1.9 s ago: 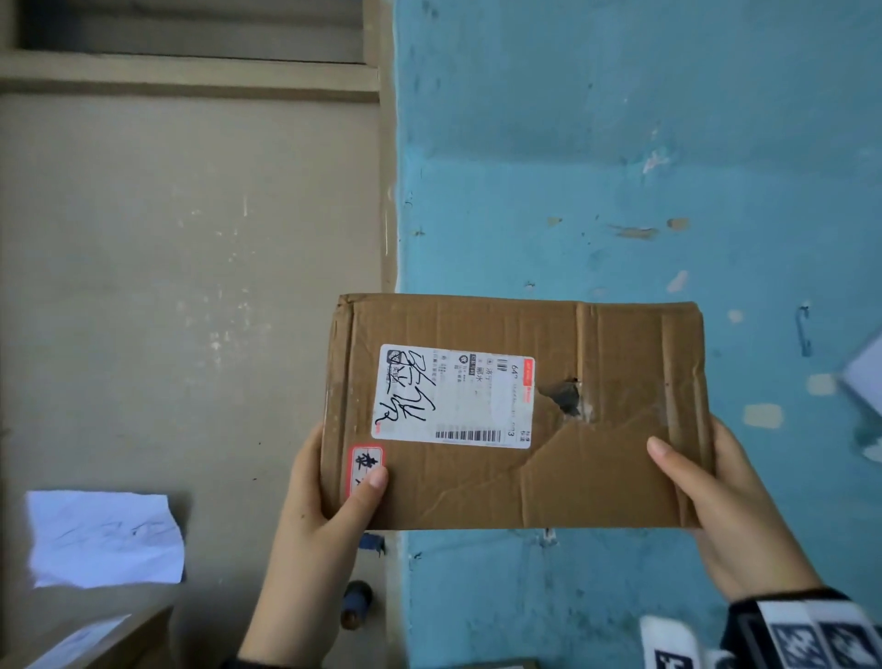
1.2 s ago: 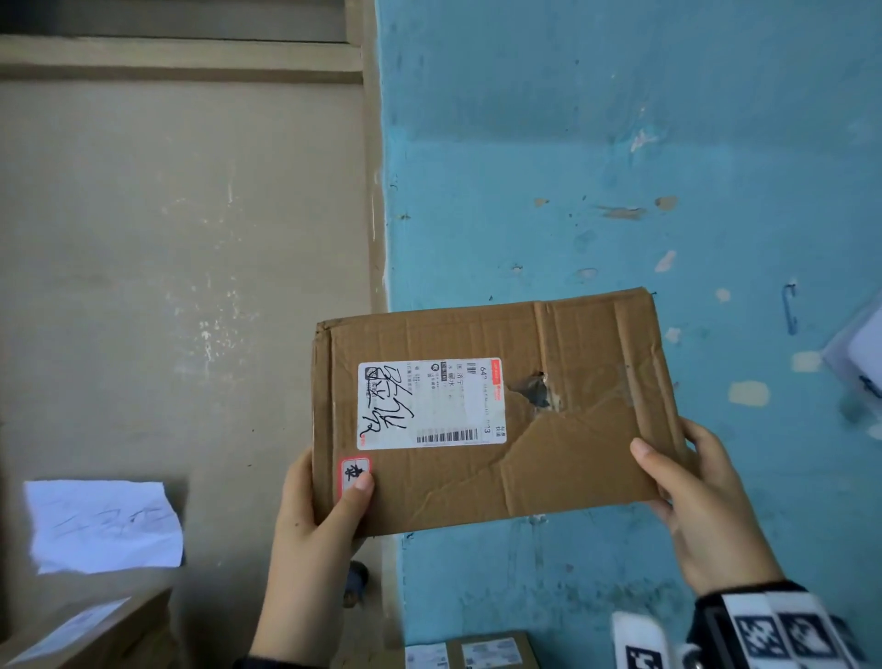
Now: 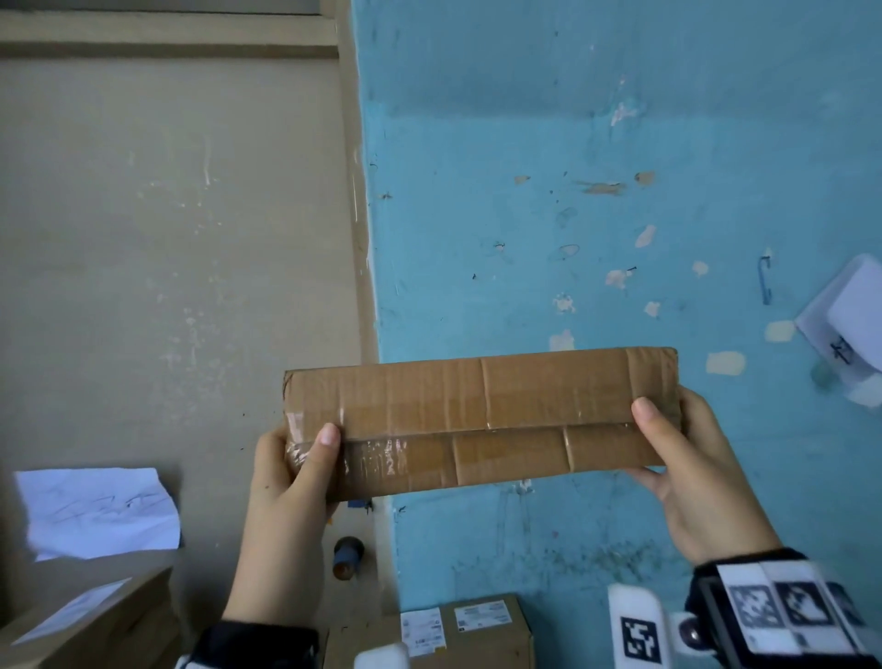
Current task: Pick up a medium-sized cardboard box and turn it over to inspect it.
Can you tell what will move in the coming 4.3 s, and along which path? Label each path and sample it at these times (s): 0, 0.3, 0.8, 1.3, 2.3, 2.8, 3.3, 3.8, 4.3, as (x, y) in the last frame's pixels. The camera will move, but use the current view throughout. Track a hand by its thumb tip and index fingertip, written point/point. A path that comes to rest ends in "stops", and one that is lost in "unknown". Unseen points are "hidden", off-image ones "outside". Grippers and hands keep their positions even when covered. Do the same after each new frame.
punctured brown cardboard box with white shipping label and red sticker: (482, 422) (478, 429) (469, 387) (450, 390) (453, 385) (456, 381) (443, 406) (444, 419) (459, 414)
left hand: (326, 427)/(331, 420) (320, 429)/(321, 421) (281, 444)/(303, 391) (303, 440)/(303, 431) (308, 430)/(300, 405) (280, 420)/(299, 415) (315, 429)/(307, 410) (312, 425)/(300, 412) (322, 431)/(318, 407)
right hand: (662, 428)/(634, 378) (627, 406)/(630, 392) (748, 392)/(645, 361) (668, 386)/(611, 372) (580, 416)/(599, 367) (599, 406)/(608, 394) (590, 426)/(582, 412) (591, 424)/(582, 384) (586, 412)/(591, 391)

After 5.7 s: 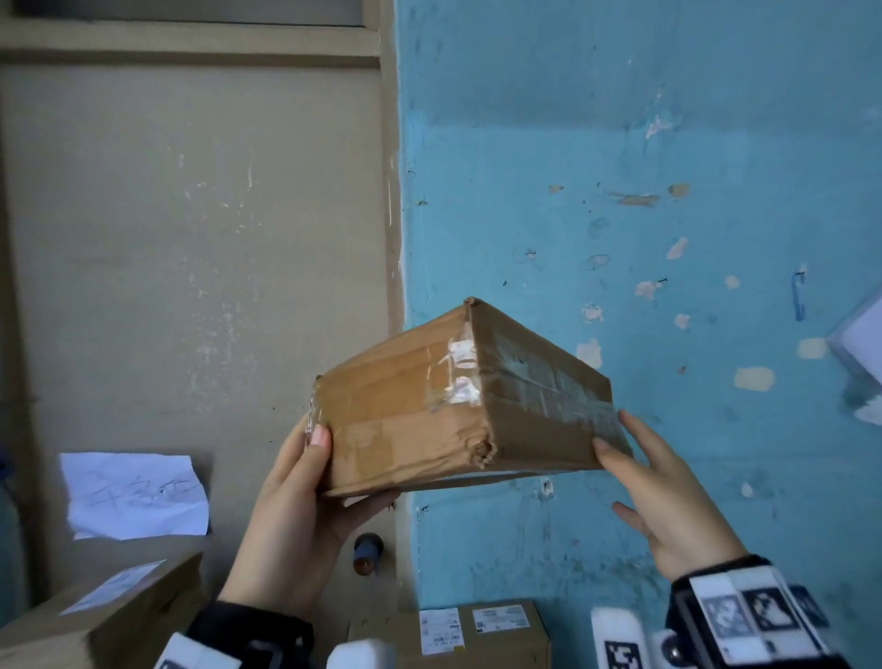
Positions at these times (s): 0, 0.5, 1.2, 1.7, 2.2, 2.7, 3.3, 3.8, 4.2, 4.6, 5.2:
punctured brown cardboard box with white shipping label and red sticker: (466, 407) (461, 429) (490, 438) (510, 413) (487, 421) (454, 436) (435, 482) (454, 462) (451, 474) (442, 486) (427, 482)
left hand: (325, 429)/(354, 401) (381, 428)/(349, 381) (396, 463)/(367, 379) (398, 435)/(382, 381) (285, 420)/(265, 410) (350, 479)/(339, 480) (313, 533)/(332, 520) (274, 491)/(320, 484) (269, 494)/(341, 492) (287, 504)/(343, 495) (313, 485)/(341, 489)
right hand: (591, 434)/(611, 398) (532, 434)/(530, 379) (559, 464)/(557, 423) (623, 449)/(575, 444) (647, 451)/(603, 448) (624, 517)/(576, 471) (608, 467)/(573, 476) (594, 473)/(577, 469) (620, 459)/(633, 428) (592, 467)/(596, 443) (544, 455)/(500, 458)

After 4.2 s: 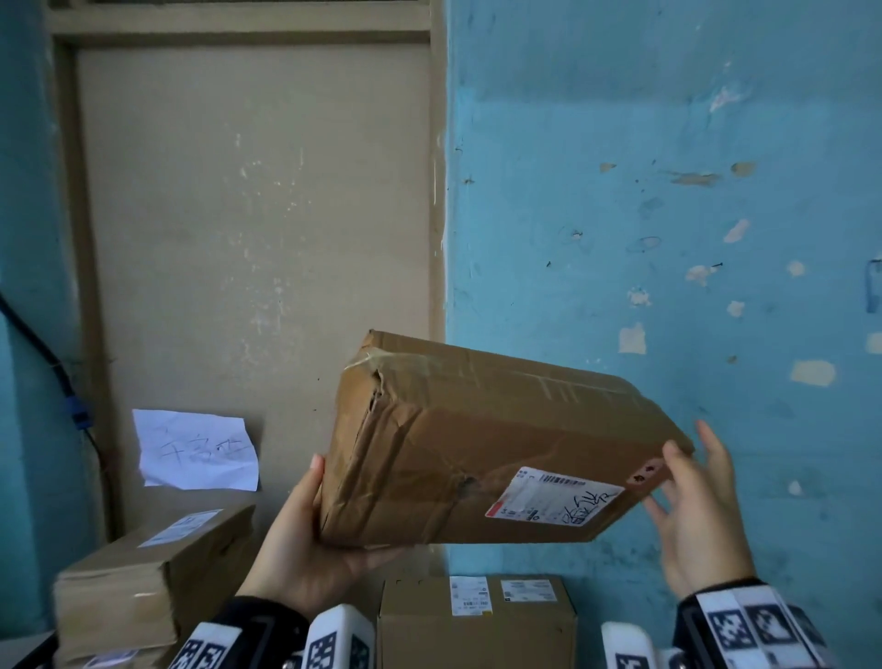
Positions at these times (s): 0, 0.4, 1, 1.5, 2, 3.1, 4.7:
punctured brown cardboard box with white shipping label and red sticker: (493, 444) (485, 455) (474, 447) (500, 454) (472, 477) (434, 472) hidden
left hand: (326, 451)/(390, 454) (345, 459)/(392, 456) (371, 442)/(395, 448) (454, 463)/(421, 442) (427, 502)/(385, 464) (344, 528)/(268, 424) unknown
right hand: (664, 441)/(680, 411) (634, 447)/(639, 425) (589, 430)/(545, 430) (551, 465)/(558, 404) (525, 502)/(540, 438) (581, 485)/(588, 432) unknown

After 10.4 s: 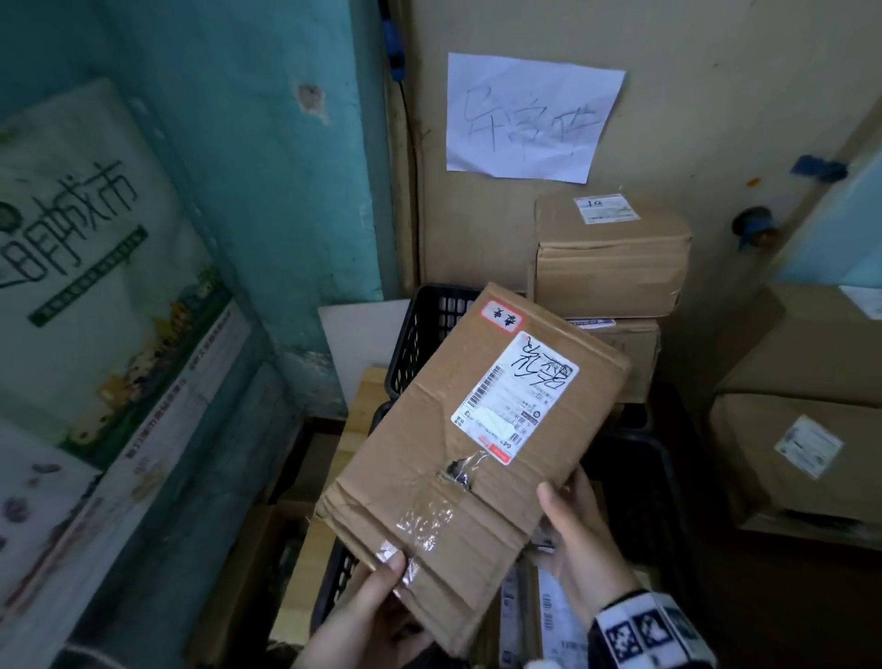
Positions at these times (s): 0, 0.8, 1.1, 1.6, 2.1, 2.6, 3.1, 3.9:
punctured brown cardboard box with white shipping label and red sticker: (471, 462) (421, 538) (410, 526) (420, 515) (423, 503) (437, 507) (445, 497) (448, 484)
left hand: (419, 553)/(418, 545) (352, 570)/(340, 540) (342, 548)/(340, 522) (351, 532)/(347, 504) (351, 538)/(342, 506) (371, 547)/(365, 512) (380, 543)/(373, 511) (391, 530)/(376, 503)
right hand: (531, 490)/(546, 449) (470, 524)/(469, 510) (467, 498)/(464, 493) (480, 495)/(468, 490) (470, 495)/(471, 478) (480, 499)/(479, 478) (486, 496)/(490, 461) (519, 563)/(511, 487)

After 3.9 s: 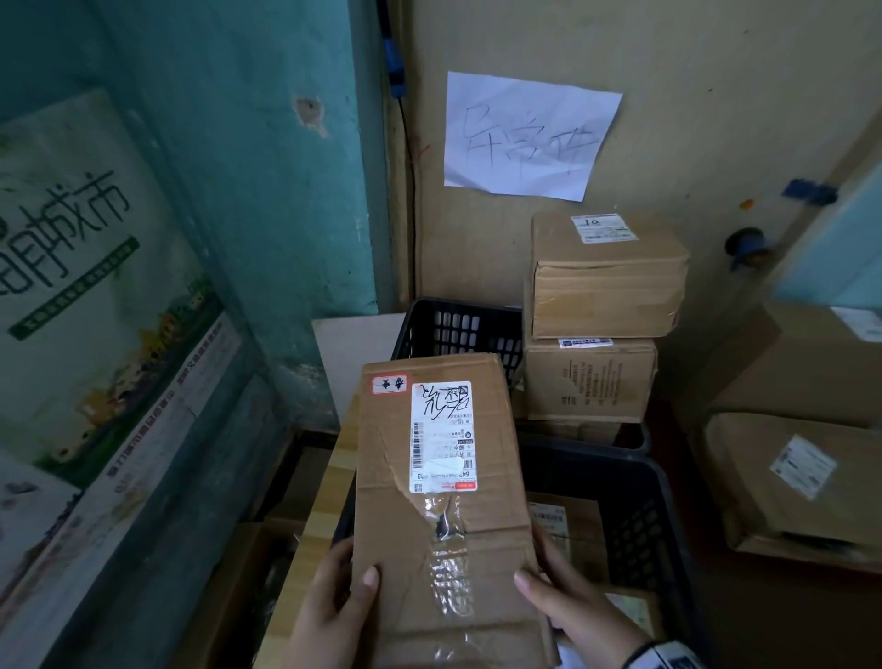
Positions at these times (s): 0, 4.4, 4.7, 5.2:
punctured brown cardboard box with white shipping label and red sticker: (444, 510) hidden hidden (410, 549)

